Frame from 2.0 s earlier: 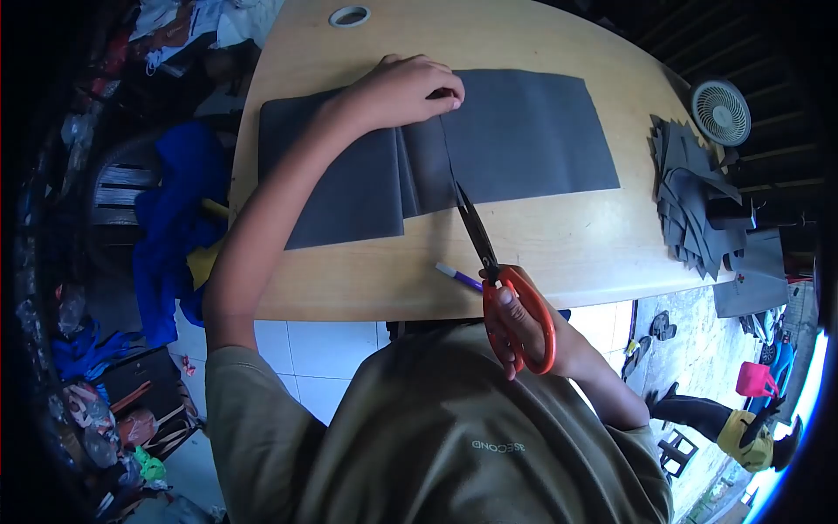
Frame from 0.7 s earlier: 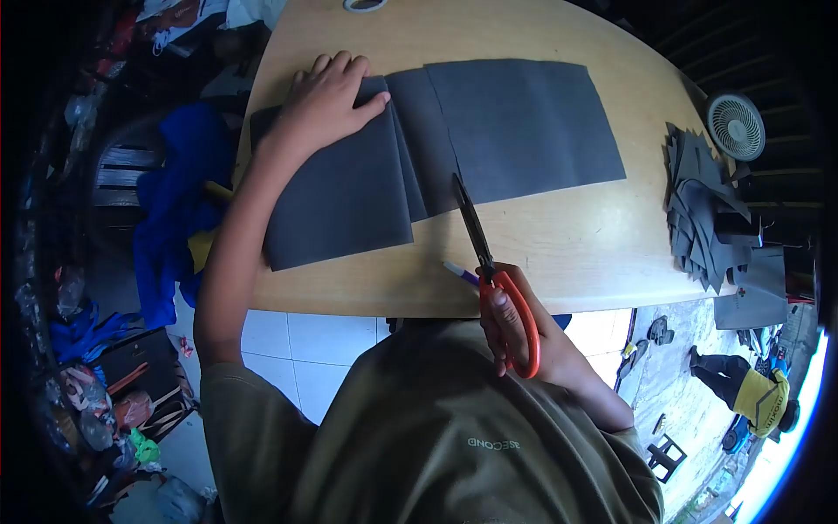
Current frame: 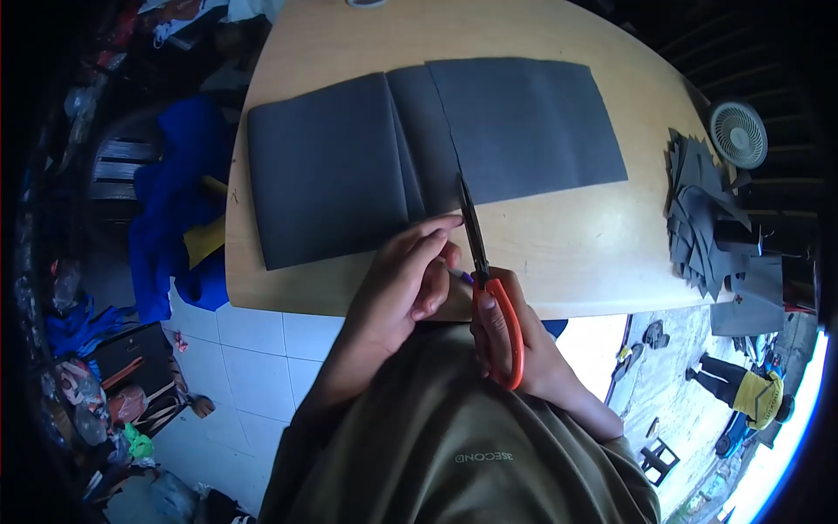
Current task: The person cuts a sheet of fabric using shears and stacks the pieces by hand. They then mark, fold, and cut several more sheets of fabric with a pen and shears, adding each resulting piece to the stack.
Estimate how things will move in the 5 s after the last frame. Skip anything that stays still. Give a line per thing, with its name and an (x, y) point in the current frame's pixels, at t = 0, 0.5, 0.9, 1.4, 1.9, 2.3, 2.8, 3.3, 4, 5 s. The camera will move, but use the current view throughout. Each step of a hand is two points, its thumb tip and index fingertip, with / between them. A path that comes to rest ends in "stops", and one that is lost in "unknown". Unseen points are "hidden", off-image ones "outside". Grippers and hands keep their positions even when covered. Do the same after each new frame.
orange-handled shears: (482, 275) (483, 276) (485, 272) (485, 269) (485, 271) (485, 270) (473, 240) (475, 241) (474, 222) (469, 208)
left hand: (442, 234)/(460, 228) (447, 210)/(451, 223) (448, 197)/(446, 212) (449, 199)/(448, 212) (450, 202)/(449, 212) (447, 203)/(447, 212) (435, 202)/(444, 234) (442, 203)/(442, 222) (438, 208)/(442, 229) (439, 209)/(444, 220)
right hand: (481, 300)/(476, 292) (480, 301)/(484, 292) (481, 297)/(484, 292) (483, 291)/(483, 290) (482, 291)/(480, 287) (492, 289)/(479, 290) (469, 260)/(472, 266) (468, 268)/(476, 262) (478, 230)/(472, 252) (473, 208)/(471, 238)

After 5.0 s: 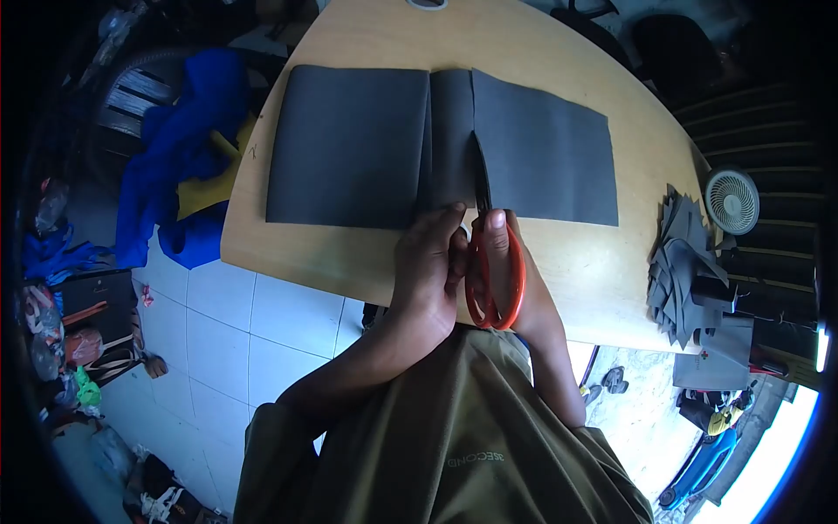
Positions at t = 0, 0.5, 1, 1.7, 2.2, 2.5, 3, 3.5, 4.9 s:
orange-handled shears: (486, 211) (486, 200) (484, 192) (485, 175) (484, 153) (483, 153) (477, 158) (476, 153) (472, 137)
left hand: (456, 208)/(458, 218) (454, 212)/(457, 236) (455, 207)/(454, 233) (456, 208)/(459, 233) (456, 208)/(463, 225) (455, 210)/(464, 226) (456, 212)/(462, 226) (456, 213)/(463, 226) (456, 210)/(460, 220)
right hand: (493, 211)/(479, 240) (492, 191)/(477, 223) (481, 191)/(479, 216) (492, 162)/(478, 206) (481, 155)/(475, 164) (478, 164)/(475, 159) (483, 150)/(486, 189) (485, 129)/(482, 179) (479, 99)/(484, 157)

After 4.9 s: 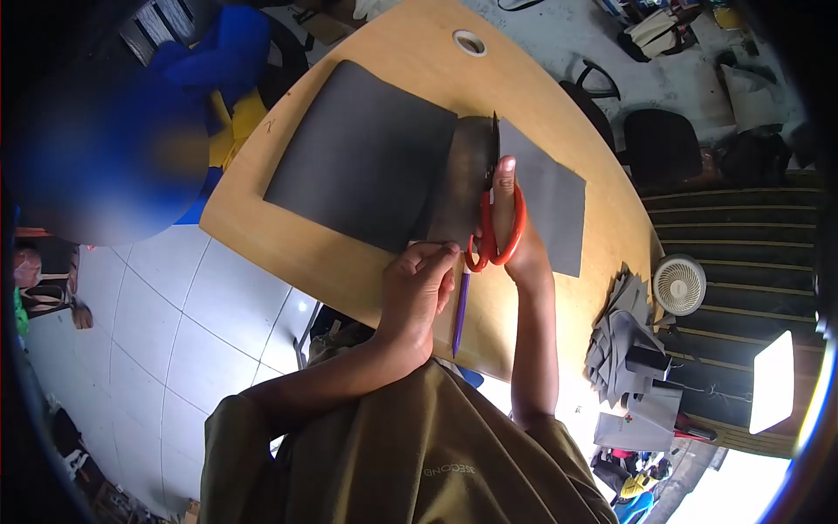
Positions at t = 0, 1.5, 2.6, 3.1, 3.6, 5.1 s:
orange-handled shears: (491, 186) (506, 197) (576, 316) (570, 304) stops
dark gray fabric rectangle: (545, 199) (545, 199) (528, 206) (614, 195) (692, 290) (626, 336)
dark gray fabric rectangle: hidden hidden hidden hidden (678, 294) (601, 340)
small black box weight: (648, 363) (648, 363) (648, 363) (648, 363) (648, 363) (656, 380)
left hand: (453, 245)/(452, 255) (448, 237)/(448, 247) (535, 178)/(535, 139) (624, 168)/(623, 154) (706, 252)/(703, 245) (641, 322)/(633, 308)
right hand: (507, 155)/(486, 204) (519, 181)/(502, 220) (572, 336)/(586, 323) (575, 324)/(588, 316) (647, 381)/(660, 397) (657, 371)/(660, 380)

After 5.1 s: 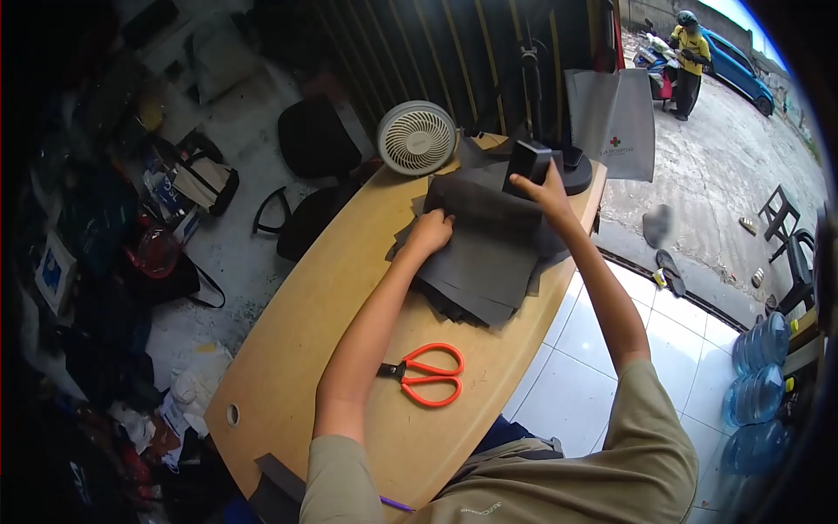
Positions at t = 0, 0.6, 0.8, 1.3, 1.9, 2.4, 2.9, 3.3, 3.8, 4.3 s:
dark gray fabric rectangle: (482, 220) (434, 263) (377, 308) (297, 375) (280, 381) (276, 396) (285, 406) (295, 414) (296, 424) (307, 449)
dark gray fabric rectangle: (479, 272) (485, 256) stops
small black box weight: (528, 169) (520, 180) (522, 181) (533, 162) (510, 166) (496, 167) (500, 169) (501, 172) (490, 187) (490, 187)
left hand: (453, 213)/(441, 222) (394, 229)/(386, 243) (340, 258)/(335, 276) (269, 328)/(265, 349) (249, 340)/(252, 358) (239, 359)/(248, 374) (249, 370)/(260, 380) (262, 371)/(271, 384) (273, 378)/(276, 389) (246, 441)/(239, 433)
right hand: (511, 177)/(532, 152) (505, 191)/(535, 164) (505, 186)/(537, 155) (512, 165)/(543, 139) (488, 180)/(520, 154) (478, 184)/(505, 158) (481, 191)/(505, 161) (484, 191)/(513, 154) (401, 308)/(397, 249) (307, 450)/(282, 426)

